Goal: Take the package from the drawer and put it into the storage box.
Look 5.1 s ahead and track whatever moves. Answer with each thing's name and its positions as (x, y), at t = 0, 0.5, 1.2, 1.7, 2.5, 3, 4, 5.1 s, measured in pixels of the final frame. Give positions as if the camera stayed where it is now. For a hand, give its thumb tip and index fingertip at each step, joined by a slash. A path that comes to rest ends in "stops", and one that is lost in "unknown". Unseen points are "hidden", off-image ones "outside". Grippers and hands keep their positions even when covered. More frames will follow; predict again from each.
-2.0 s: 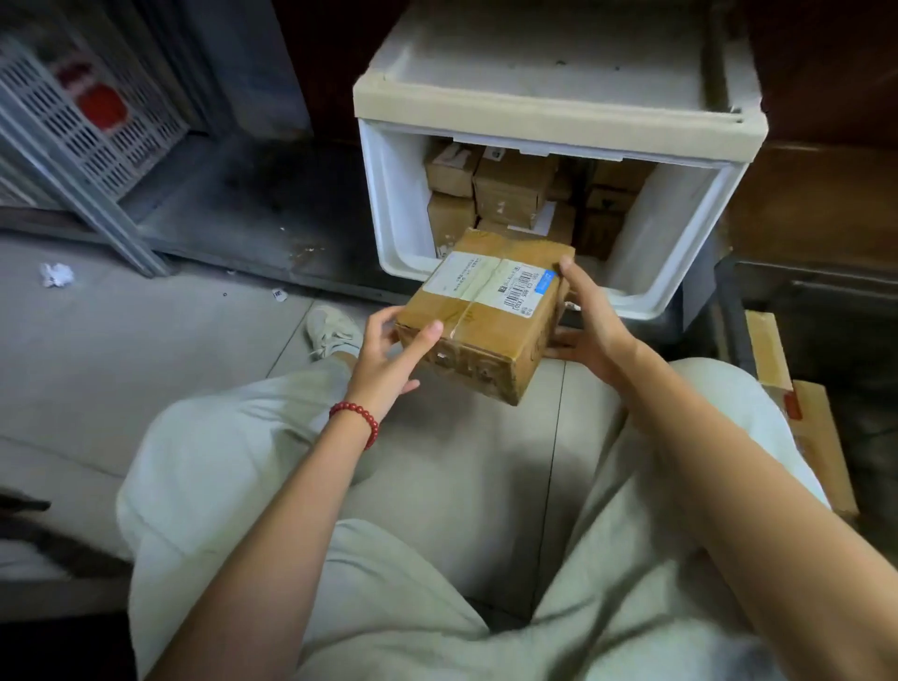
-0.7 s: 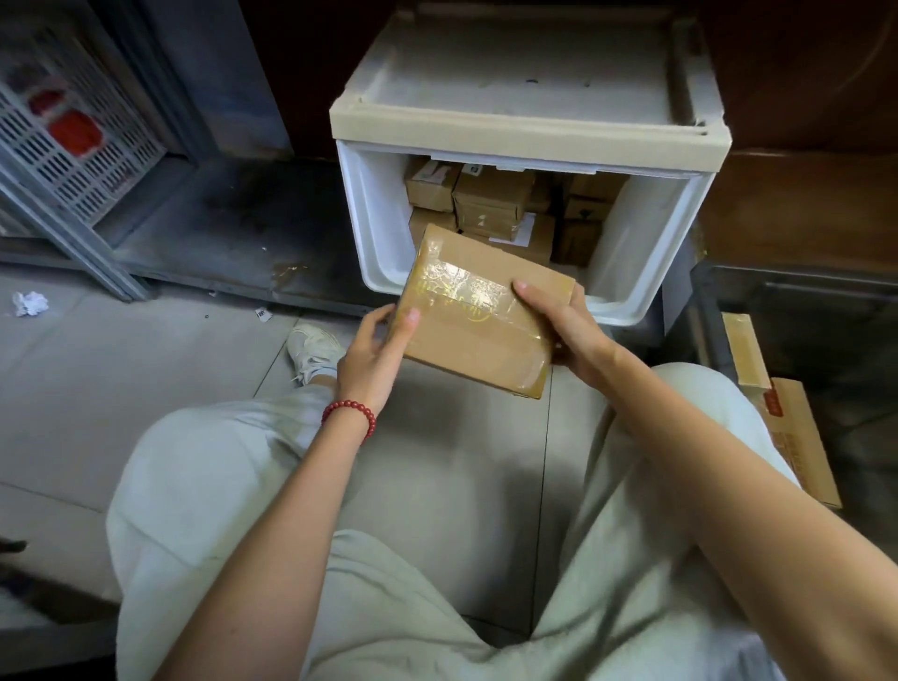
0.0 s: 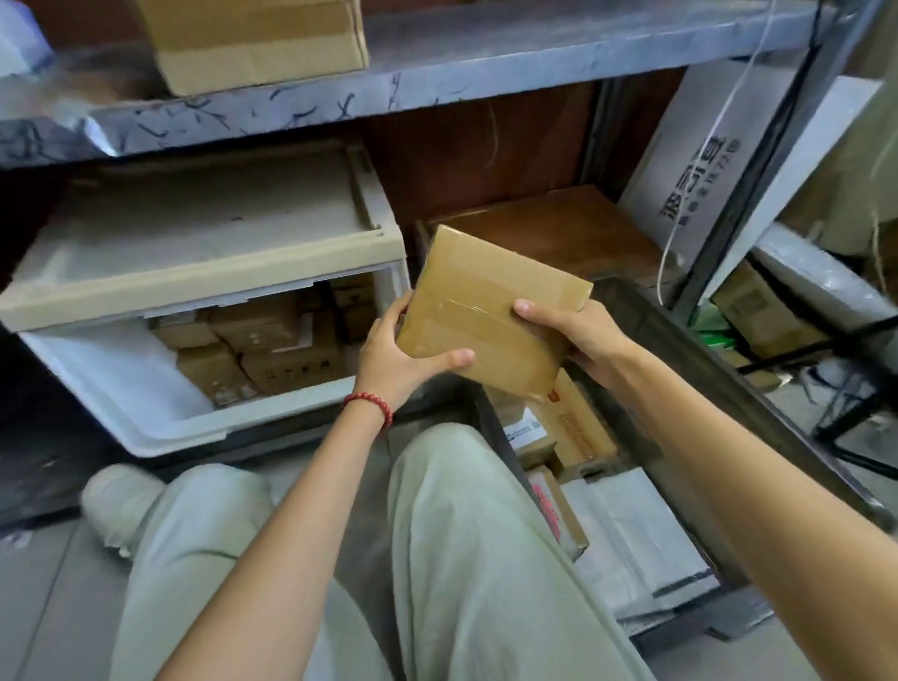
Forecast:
flat square taped cardboard box: (491, 312) (613, 358) (556, 383) (563, 383) (569, 378) stops
left hand: (471, 353)/(414, 295) (600, 358)/(556, 320) (508, 351)/(500, 330) (477, 351)/(463, 327) (324, 410)/(298, 371) (256, 422)/(210, 382) (228, 369)/(200, 343) (255, 336)/(213, 340)
right hand: (514, 302)/(529, 285) (651, 350)/(666, 376) (582, 390)/(612, 411) (568, 409)/(599, 413) (377, 394)/(394, 357) (277, 415)/(302, 365) (277, 357)/(287, 317) (287, 361)/(293, 327)

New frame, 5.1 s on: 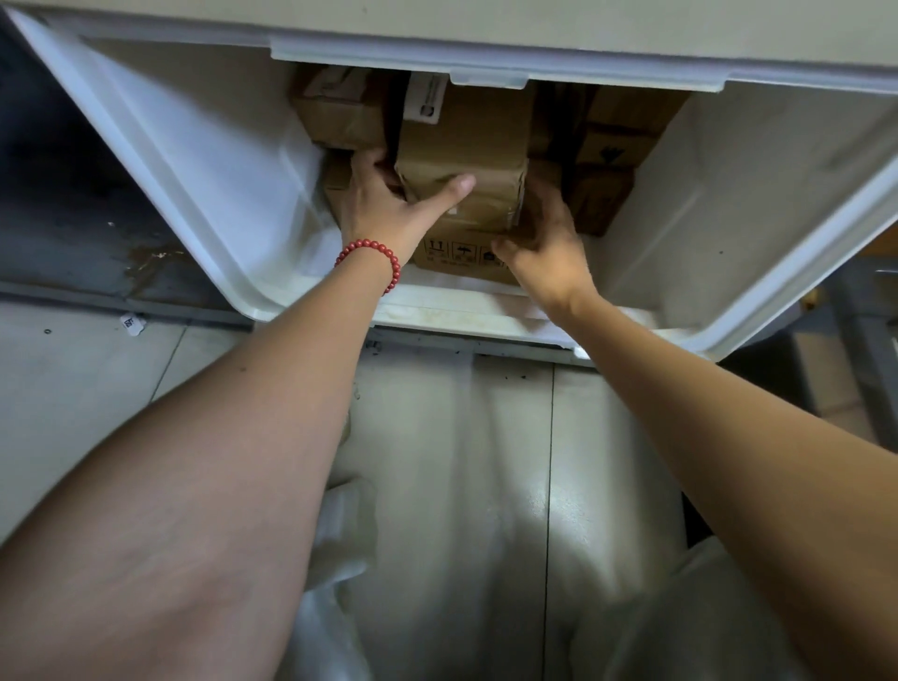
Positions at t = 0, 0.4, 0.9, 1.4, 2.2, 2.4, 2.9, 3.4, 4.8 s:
creased cardboard box with white labels: (464, 152) (459, 189) (460, 331) (345, 524) (397, 481) (407, 469) (492, 481) hidden outside
left hand: (470, 175)/(393, 156) (447, 193)/(379, 184) (385, 330)/(364, 307) (94, 500)/(72, 399) (262, 572)/(259, 407) (235, 573)/(253, 421) (349, 411)/(332, 364) unknown
right hand: (496, 239)/(525, 178) (501, 296)/(514, 240) (537, 364)/(616, 250) (507, 485)/(560, 342) (557, 398)/(509, 392) (594, 373)/(523, 351) (795, 311)/(612, 310) unknown

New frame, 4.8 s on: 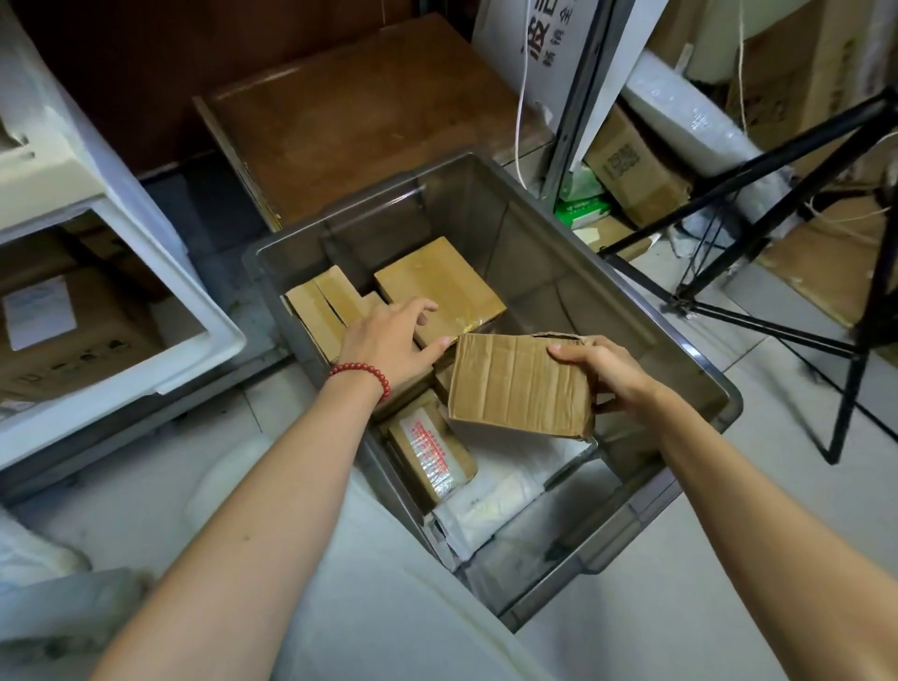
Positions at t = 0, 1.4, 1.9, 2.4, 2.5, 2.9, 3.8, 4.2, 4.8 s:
creased cardboard box with white labels: (521, 385) (468, 442) stops
cardboard box with blue logo and handling symbols: (67, 337) (67, 337) (67, 337) (67, 337) (67, 337) (67, 337) (16, 345) outside outside
left hand: (447, 335)/(434, 302) (314, 343)/(298, 319) outside outside outside (24, 387)/outside outside outside outside
right hand: (551, 349)/(564, 352) (409, 343)/(429, 304) (29, 408)/(84, 351) (57, 386)/(99, 333) (59, 380)/(93, 328) (81, 350)/(91, 300) (48, 332)/(91, 300) (1, 360)/(47, 320) outside

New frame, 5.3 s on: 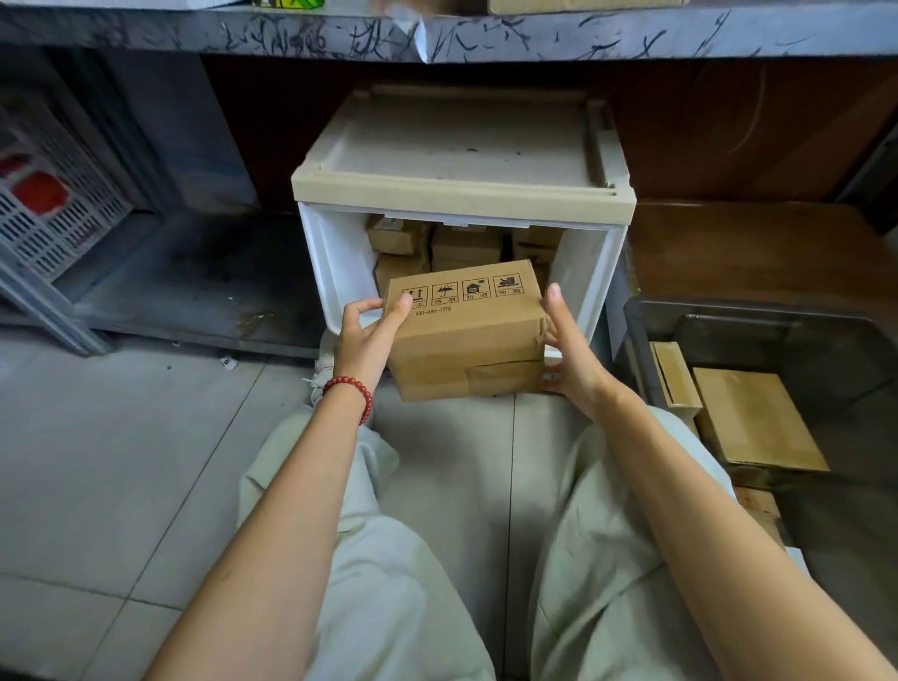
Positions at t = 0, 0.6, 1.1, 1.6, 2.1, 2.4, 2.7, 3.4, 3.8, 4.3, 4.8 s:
cardboard box with blue logo and handling symbols: (466, 330) (461, 318) (536, 303) (776, 361) (840, 423) (776, 386) stops
left hand: (404, 294)/(386, 300) (390, 282)/(402, 302) (500, 302)/(459, 288) (744, 328)/(703, 299) (744, 386)/(740, 342) (718, 380)/(715, 342) (683, 362)/(667, 326) (454, 342)/(433, 310) (428, 334)/(408, 304) (403, 314)/(387, 283) (406, 296)/(388, 258)
right hand: (550, 283)/(515, 298) (522, 301)/(506, 335) (575, 290)/(597, 299) (860, 360)/(797, 365) (896, 437)/(875, 475) (813, 413)/(831, 437) (819, 416)/(879, 444) (492, 313)/(516, 295) (467, 328)/(486, 303) (462, 304)/(480, 282) (413, 303)/(438, 276)

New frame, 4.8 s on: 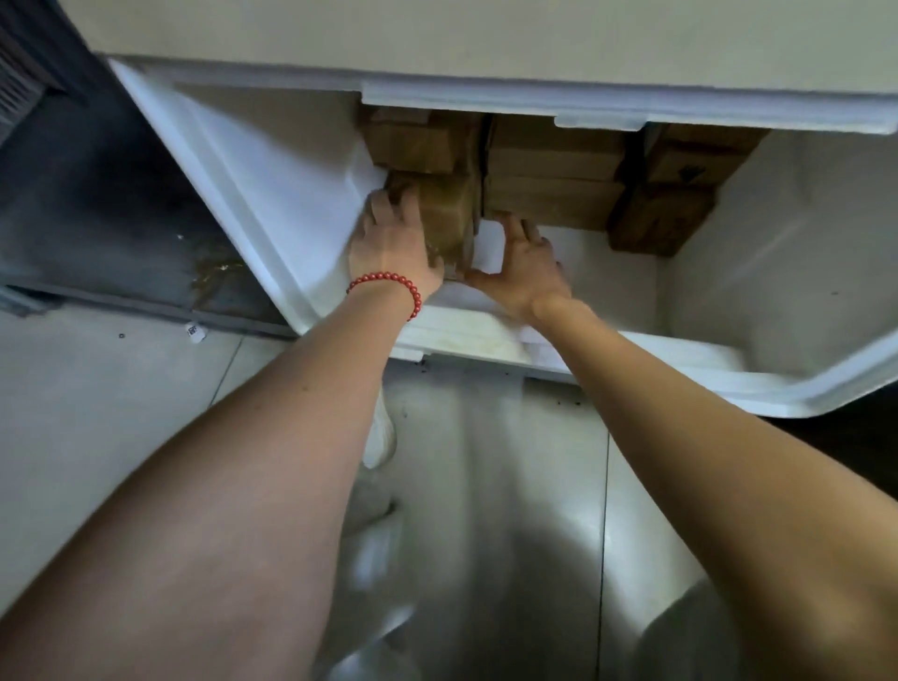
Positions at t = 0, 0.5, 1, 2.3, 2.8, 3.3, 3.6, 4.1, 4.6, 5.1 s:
small oblong cardboard box with large shipping label: (438, 218) (449, 239) (461, 240) (552, 442) (546, 462) (663, 451) (645, 458) outside outside outside
left hand: (438, 253)/(404, 177) (449, 261)/(420, 191) (457, 285)/(407, 189) (546, 546)/(387, 401) (409, 612)/(418, 576) outside/(499, 523) (663, 614)/(496, 403) outside outside outside
right hand: (451, 268)/(497, 210) (472, 264)/(490, 209) (512, 327)/(531, 236) (683, 670)/(741, 422) (723, 646)/(786, 443) outside/(858, 443) outside/(860, 434) unknown

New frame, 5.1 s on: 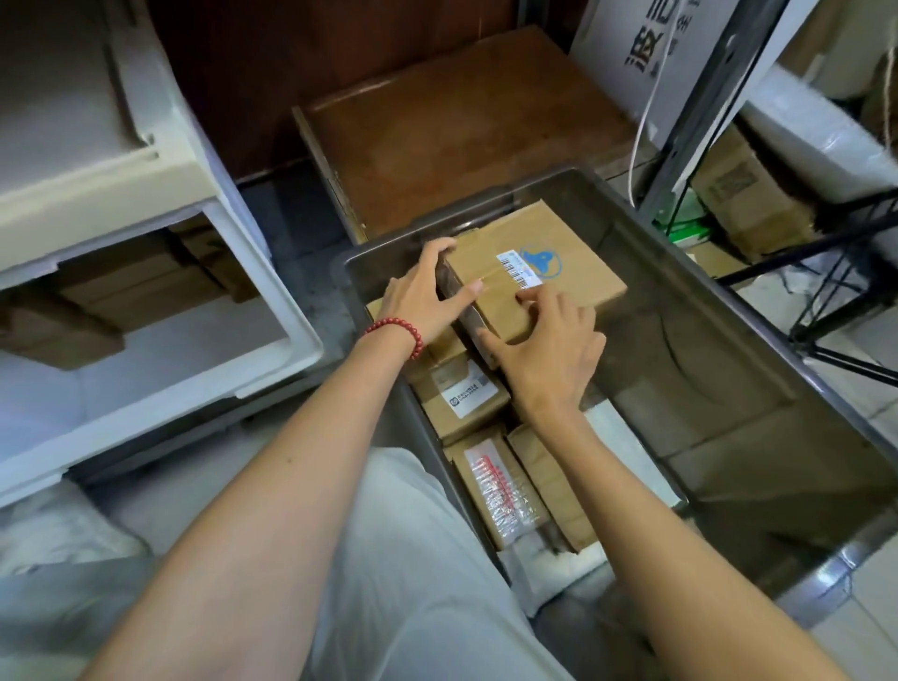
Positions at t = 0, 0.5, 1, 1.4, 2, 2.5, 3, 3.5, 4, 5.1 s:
small oblong cardboard box with large shipping label: (490, 292) (470, 313) stops
small oblong cardboard box with torn label: (42, 323) (42, 323) (42, 323) (42, 323) (42, 323) outside outside (35, 304) (81, 317) (71, 471)
left hand: (477, 278)/(453, 241) (424, 297)/(409, 265) (151, 421)/(117, 376) (23, 478)/outside (20, 383)/outside outside outside outside (7, 340)/outside outside
right hand: (478, 325)/(521, 304) (451, 335)/(475, 310) (174, 390)/(200, 325) (108, 440)/(136, 380) (77, 367)/(81, 315) (32, 350)/outside outside/(32, 308) (13, 300)/(64, 290) (69, 317)/(100, 334) (141, 390)/(147, 411)

